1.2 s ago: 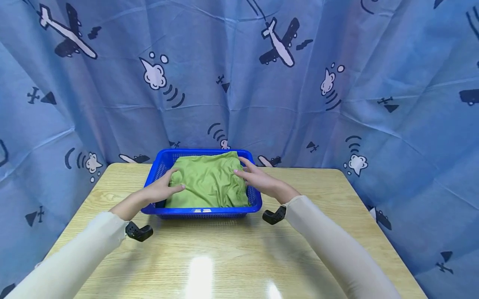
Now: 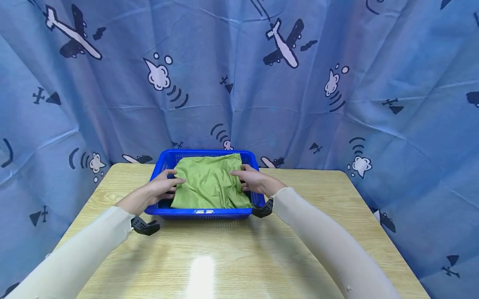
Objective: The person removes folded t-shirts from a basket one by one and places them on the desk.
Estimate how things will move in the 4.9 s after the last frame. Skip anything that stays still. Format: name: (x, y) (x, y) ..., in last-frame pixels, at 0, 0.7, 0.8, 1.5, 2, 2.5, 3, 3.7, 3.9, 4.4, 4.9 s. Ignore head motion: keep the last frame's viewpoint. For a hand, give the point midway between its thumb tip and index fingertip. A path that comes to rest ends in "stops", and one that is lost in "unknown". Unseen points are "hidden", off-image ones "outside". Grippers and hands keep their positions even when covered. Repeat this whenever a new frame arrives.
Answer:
green folded t-shirt: (210, 182) (209, 183) (208, 183) (208, 184) (210, 180) (213, 173) (222, 169) (244, 166) (252, 165) (270, 166) (284, 167)
left hand: (190, 176) (196, 183) (197, 183) (193, 179) (193, 175) (193, 167) (200, 163) (223, 160) (230, 160) (248, 161) (264, 163)
right hand: (244, 168) (236, 172) (234, 173) (237, 170) (240, 164) (246, 156) (256, 153) (276, 151) (283, 150) (300, 152) (314, 151)

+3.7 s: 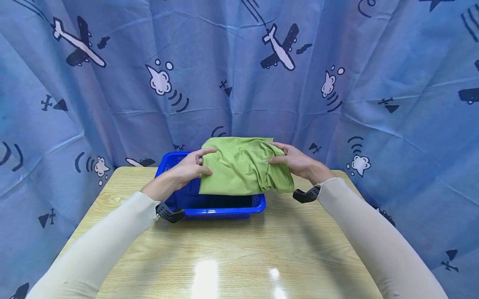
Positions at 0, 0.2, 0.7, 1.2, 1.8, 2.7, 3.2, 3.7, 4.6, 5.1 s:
green folded t-shirt: (244, 166) (252, 166) (269, 166) (283, 166) (296, 168) (311, 178) (305, 186) (301, 194) stops
left hand: (223, 161) (231, 160) (248, 162) (263, 163) (278, 166) (294, 177) (290, 181) (290, 181) (294, 178) (273, 181)
right hand: (275, 151) (282, 151) (298, 152) (312, 151) (324, 152) (338, 161) (332, 171) (328, 178) (302, 159) (286, 159)

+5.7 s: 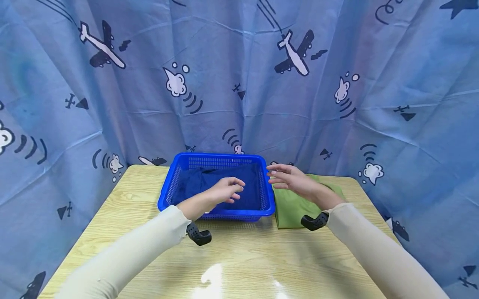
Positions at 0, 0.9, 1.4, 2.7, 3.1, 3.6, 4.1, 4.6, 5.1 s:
left hand: (252, 186) (207, 181) (201, 179) (199, 180) (204, 181) (205, 183) (205, 188) (203, 186) (200, 179)
right hand: (277, 170) (251, 180) (255, 178) (253, 174) (248, 179) (250, 181) (248, 185) (251, 179) (256, 171)

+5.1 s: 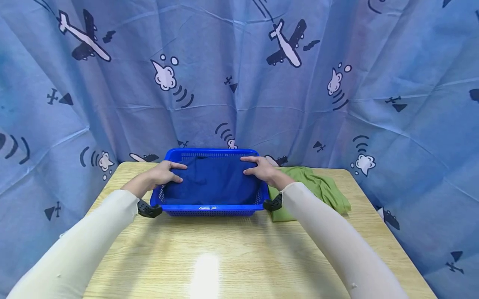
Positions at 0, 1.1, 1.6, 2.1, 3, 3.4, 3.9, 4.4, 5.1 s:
navy folded t-shirt: (213, 180) (214, 169) (218, 166) (228, 166) (262, 168) (279, 169) (298, 174) (318, 182) (348, 197)
left hand: (194, 174) (194, 156) (195, 153) (202, 153) (233, 154) (248, 157) (267, 160) (286, 167) (314, 184)
right hand: (250, 165) (255, 149) (262, 144) (274, 143) (309, 140) (325, 143) (345, 148) (364, 156) (388, 172)

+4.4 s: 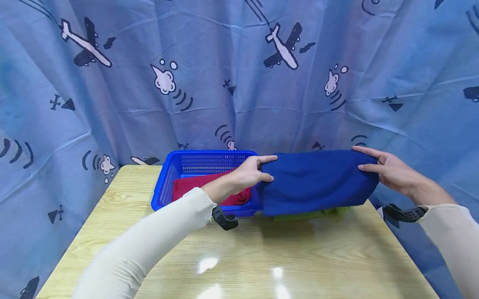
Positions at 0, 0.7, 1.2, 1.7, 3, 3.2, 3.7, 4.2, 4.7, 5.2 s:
navy folded t-shirt: (317, 182) (346, 197) (364, 214) (362, 227) (354, 239) stops
left hand: (285, 168) (313, 184) (328, 201) (329, 215) (330, 232) (332, 233) (327, 235) (312, 233) (300, 229) (283, 220)
right hand: (361, 155) (386, 170) unknown

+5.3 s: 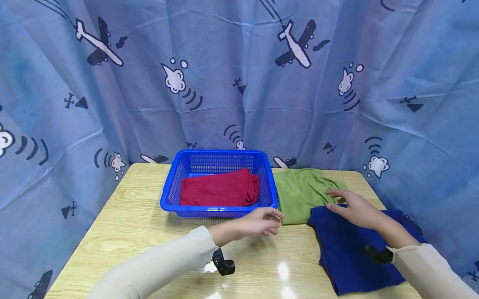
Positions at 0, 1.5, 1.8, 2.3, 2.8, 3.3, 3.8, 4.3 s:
left hand: (290, 221) (231, 189) (218, 181) (207, 183) (206, 192) (207, 191) (209, 190) (209, 195)
right hand: (332, 198) (268, 188) (261, 183) (254, 180) (250, 186) (249, 188) (245, 191) (247, 193)

